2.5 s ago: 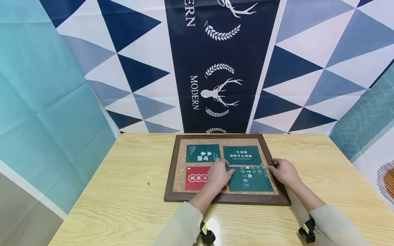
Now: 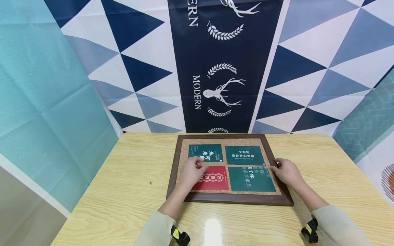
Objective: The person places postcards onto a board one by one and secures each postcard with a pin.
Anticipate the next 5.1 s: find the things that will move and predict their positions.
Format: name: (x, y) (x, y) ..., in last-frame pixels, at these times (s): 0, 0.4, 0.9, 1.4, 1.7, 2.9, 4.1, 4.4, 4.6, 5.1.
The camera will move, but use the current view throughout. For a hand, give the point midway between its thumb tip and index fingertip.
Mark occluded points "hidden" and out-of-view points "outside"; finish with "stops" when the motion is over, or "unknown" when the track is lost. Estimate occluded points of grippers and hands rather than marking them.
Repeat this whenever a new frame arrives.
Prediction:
left hand: (212, 165) (209, 165) (205, 166) (199, 168) (197, 169) (176, 169) (158, 179) (159, 182) stops

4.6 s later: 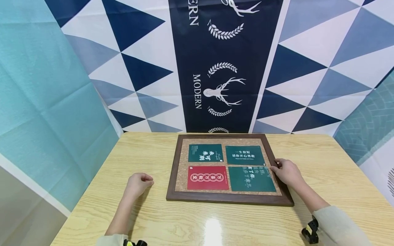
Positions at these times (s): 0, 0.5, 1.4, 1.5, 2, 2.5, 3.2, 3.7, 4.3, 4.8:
small metal push pin: hidden hidden (162, 172) (164, 172) (173, 169) (189, 167) (205, 166) (213, 166) (225, 166) (229, 166)
left hand: (158, 182) (156, 183) (168, 172) (170, 172) (179, 170) (196, 168) (211, 167) (220, 166) (230, 166) (235, 166)
right hand: (281, 164) (281, 164) (281, 165) (281, 164) (279, 164) (276, 163) (266, 166) (257, 169) (252, 172) (252, 174)

